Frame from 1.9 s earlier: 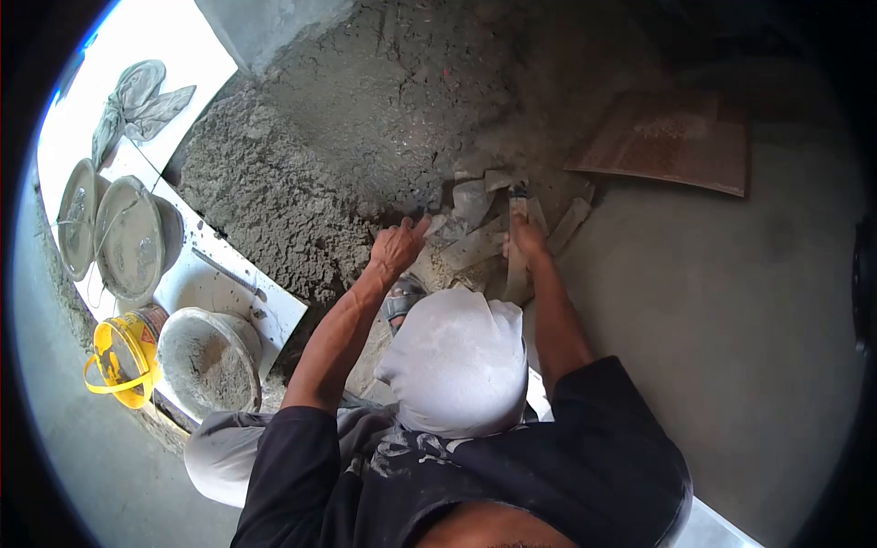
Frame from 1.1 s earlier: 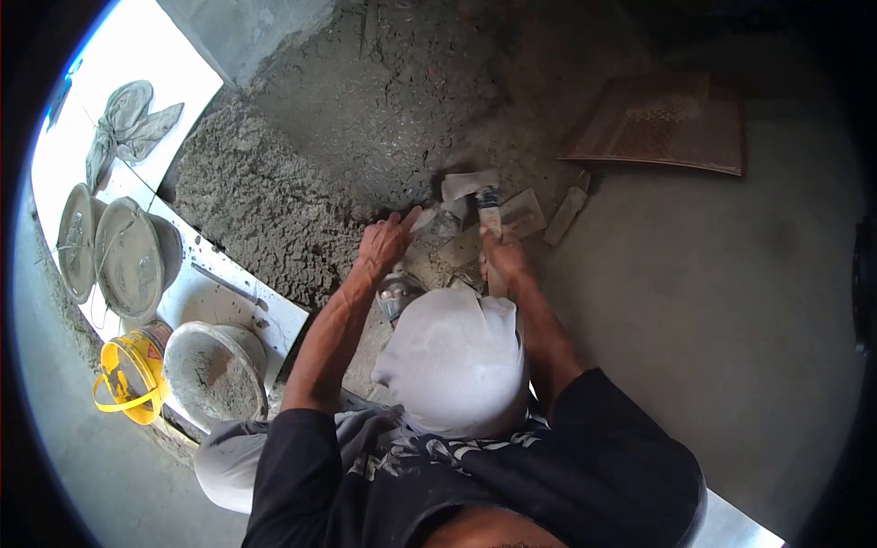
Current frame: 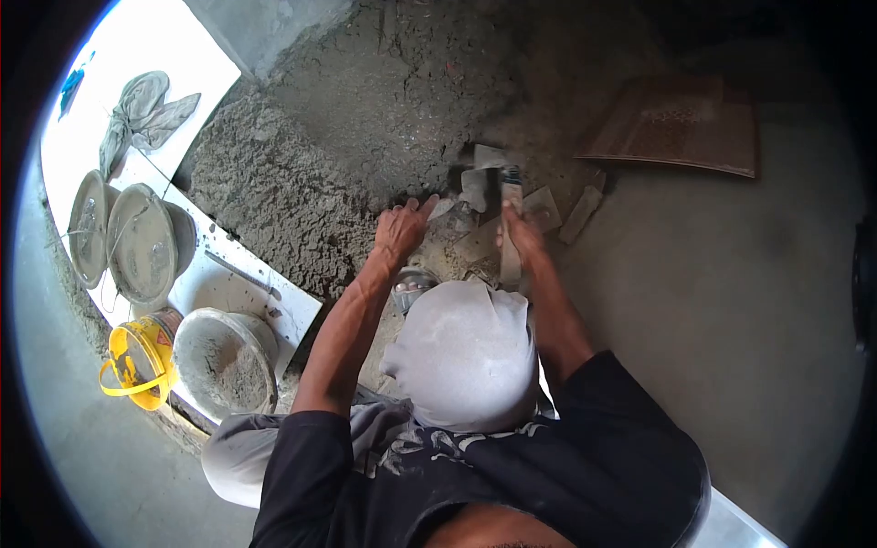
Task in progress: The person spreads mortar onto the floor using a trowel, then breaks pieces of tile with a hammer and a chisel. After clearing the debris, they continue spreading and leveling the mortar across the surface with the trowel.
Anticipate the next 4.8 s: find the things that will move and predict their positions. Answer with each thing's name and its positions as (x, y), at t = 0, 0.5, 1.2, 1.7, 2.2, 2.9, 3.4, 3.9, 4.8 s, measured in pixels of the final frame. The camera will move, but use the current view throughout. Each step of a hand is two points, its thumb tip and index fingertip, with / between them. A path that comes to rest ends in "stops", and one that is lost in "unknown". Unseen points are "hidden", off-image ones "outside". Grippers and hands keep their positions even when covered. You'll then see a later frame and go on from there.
hammer with wooden handle: (511, 208) (508, 206) (525, 220) (509, 220) (520, 229) (508, 216) (497, 228) (493, 222) (511, 226)
left hand: (419, 215)/(432, 192) (416, 216)/(429, 190) (426, 227)/(429, 197) (424, 231)/(428, 201) (420, 229)/(426, 199) (439, 244)/(436, 213) (440, 251)/(431, 224) (434, 249)/(432, 223) (448, 250)/(445, 223)
right hand: (502, 199)/(504, 207) (498, 203)/(503, 208) (513, 210)/(519, 214) (500, 215)/(507, 218) (511, 221)/(519, 222) (507, 235)/(520, 222) (492, 236)/(505, 231) (487, 226)/(496, 228) (490, 238)/(502, 237)

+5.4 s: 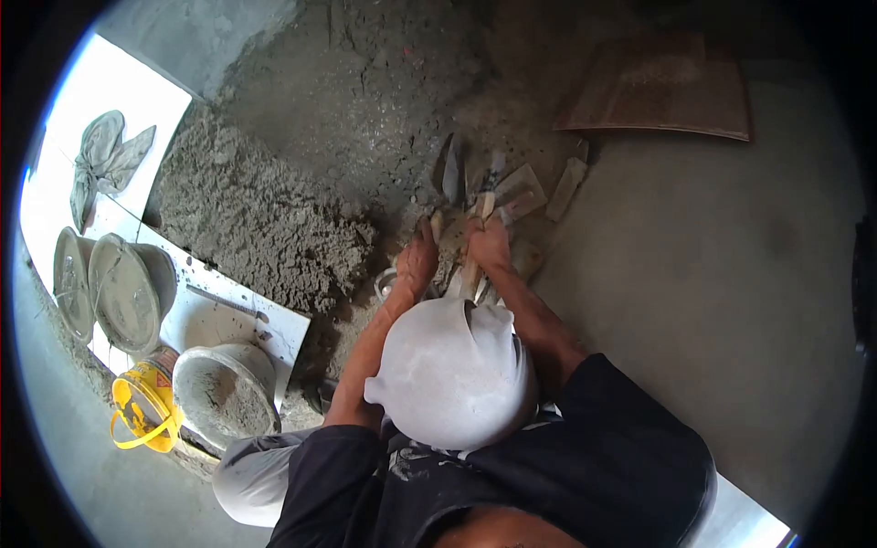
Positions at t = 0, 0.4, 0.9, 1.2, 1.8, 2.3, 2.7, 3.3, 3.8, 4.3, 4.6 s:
pointed trowel with wooden handle: (448, 190) (448, 193) (449, 192) (447, 204) (435, 205) (436, 199) (437, 198) (443, 194) (433, 176) (385, 160) (354, 265)
hammer with wooden handle: (485, 208) (482, 210) (491, 208) (513, 197) (484, 208) (486, 192) (479, 192) (526, 192) (530, 199) (533, 206) (533, 206)
left hand: (428, 242)/(421, 217) (430, 248)/(422, 220) (427, 247)/(420, 220) (425, 247)/(422, 224) (412, 240)/(411, 229) (408, 240)/(404, 221) (412, 242)/(404, 221) (410, 241)/(405, 232) (434, 231)/(446, 228) (404, 308)/(396, 298) (281, 417)/(272, 405)
right hand: (470, 220)/(480, 215) (465, 222)/(473, 219) (480, 204)/(482, 205) (500, 203)/(504, 201) (482, 202)/(482, 206) (467, 199)/(473, 202) (460, 192)/(465, 193) (519, 171)/(513, 178) (485, 170)/(485, 182) (408, 202)/(416, 181) (395, 269)/(389, 249)

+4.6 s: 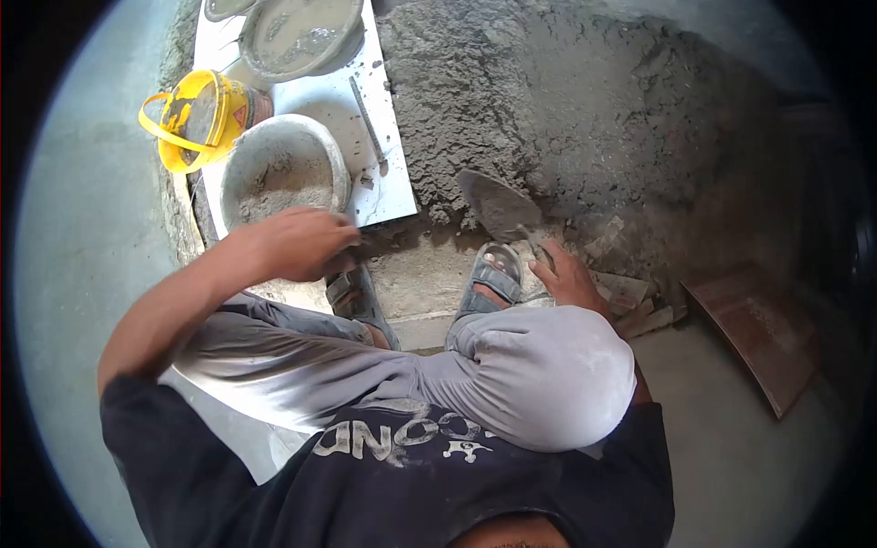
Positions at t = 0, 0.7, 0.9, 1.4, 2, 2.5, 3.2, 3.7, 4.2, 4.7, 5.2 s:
pointed trowel with wooden handle: (511, 221) (527, 254) (560, 254) (553, 250) (563, 82) (521, 28) (504, 1) (444, 15) (405, 18) outside (503, 4)
left hand: (347, 264)/(345, 244) (335, 249)/(347, 200) (331, 251)/(343, 202) (358, 230)/(365, 182) (328, 269)/(332, 208) (268, 312)/(268, 252) (244, 325)/(246, 268) (253, 320)/(254, 260) (257, 332)/(253, 260) (247, 337)/(242, 271) (238, 350)/(237, 286)
right hand: (538, 258)/(544, 239) (553, 266)/(559, 257) (579, 270)/(585, 264) (566, 273)/(573, 266) (580, 95)/(580, 100) (522, 38)/(525, 49) (502, 4)/(503, 17) (452, 34)/(455, 33) (421, 34)/(424, 37) (526, 14)/(524, 13) (499, 12)/(504, 20)

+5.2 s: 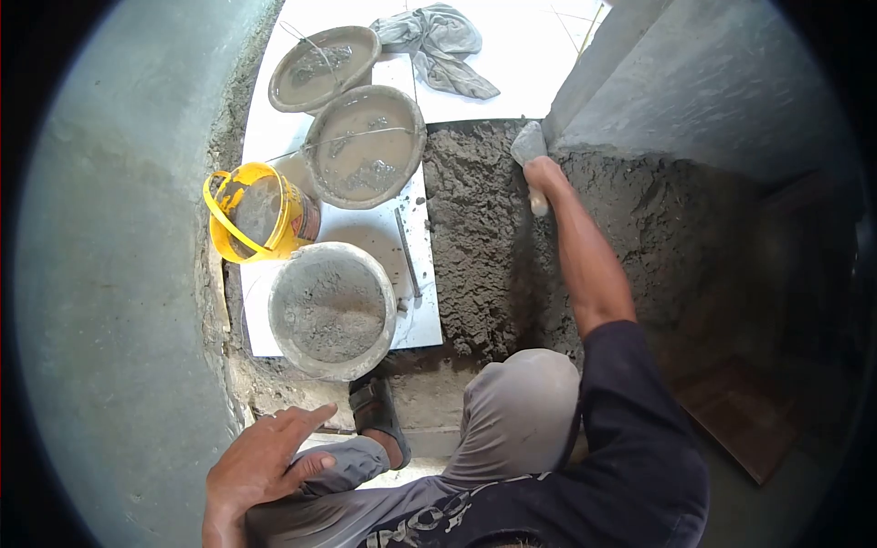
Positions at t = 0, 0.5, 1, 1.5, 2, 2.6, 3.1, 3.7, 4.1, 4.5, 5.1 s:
pointed trowel with wooden handle: (532, 153) (512, 153) (467, 154) (482, 170) (471, 148) (495, 202) (478, 154) (477, 188) (467, 155) (471, 237) (495, 194)
left hand: (336, 460)/(327, 407) (334, 454)/(325, 402) (334, 447)/(325, 396) (340, 446)/(329, 396) (348, 441)/(338, 390) (318, 455)/(307, 407) (333, 450)/(322, 400) (335, 458)/(323, 408) (334, 458)/(322, 409) (332, 465)/(321, 412) (331, 468)/(319, 417)
right hand: (528, 161)/(531, 168) (515, 159)/(516, 170) (460, 175)/(467, 174) (504, 178)/(510, 176) (494, 158)/(494, 156) (525, 204)/(536, 196) (504, 159)/(508, 160) (508, 185)/(512, 182) (491, 162)/(495, 162) (487, 237)/(495, 245) (520, 205)/(533, 206)

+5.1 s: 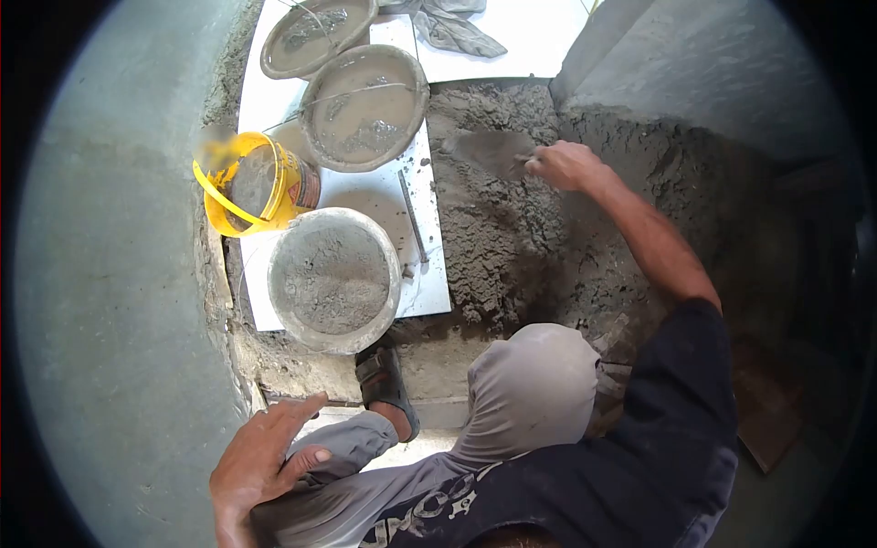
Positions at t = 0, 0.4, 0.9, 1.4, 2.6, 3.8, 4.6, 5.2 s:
pointed trowel with wooden handle: (504, 153) (520, 120) (543, 124) (455, 117) (452, 126) (500, 113) (542, 114) (537, 116)
left hand: (331, 453)/(318, 398) (343, 442)/(329, 384) (323, 443)/(310, 388) (329, 443)/(315, 384) (343, 432)/(326, 375) (336, 437)/(315, 382) (319, 457)/(297, 398) (314, 467)/(292, 408)
right hand: (532, 164)/(546, 166) (544, 129)/(546, 131) (534, 128)/(531, 138) (447, 142)/(452, 140) (466, 144)/(463, 144) (521, 128)/(519, 129) (547, 134)/(544, 132) (530, 128)/(530, 136)

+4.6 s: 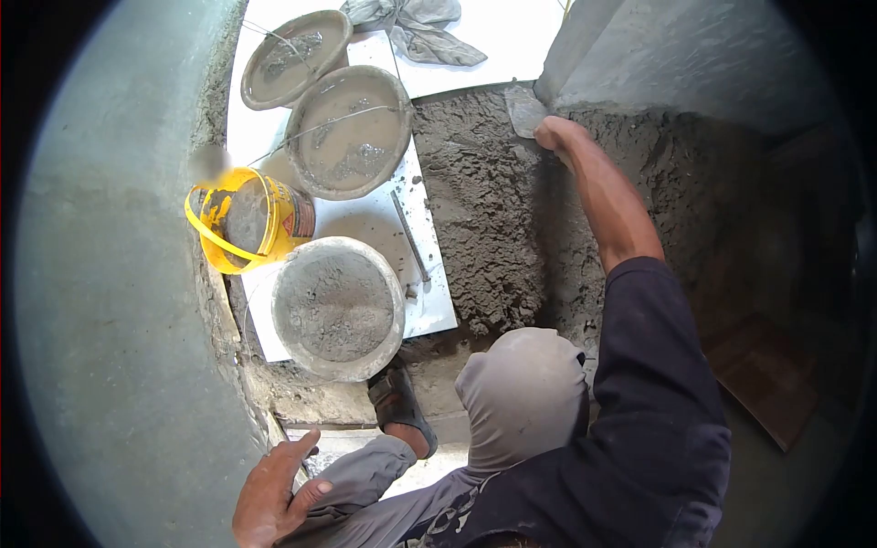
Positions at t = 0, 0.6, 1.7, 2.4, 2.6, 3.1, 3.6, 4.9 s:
pointed trowel with wooden handle: (529, 118) (524, 121) (454, 155) (497, 309) (505, 331) (502, 334) (448, 188) (623, 170)
left hand: (340, 488)/(312, 433) (336, 498)/(309, 443) (347, 478)/(326, 425) (347, 468)/(329, 416) (351, 468)/(334, 415) (354, 474)/(333, 420) (371, 472)/(350, 416) (365, 478)/(347, 424)
right hand: (535, 138)/(532, 136) (518, 134)/(519, 142) (466, 166)/(476, 168) (528, 318)/(533, 322) (547, 349)/(543, 344) (525, 339)/(529, 332) (456, 202)/(450, 212) (625, 180)/(622, 189)

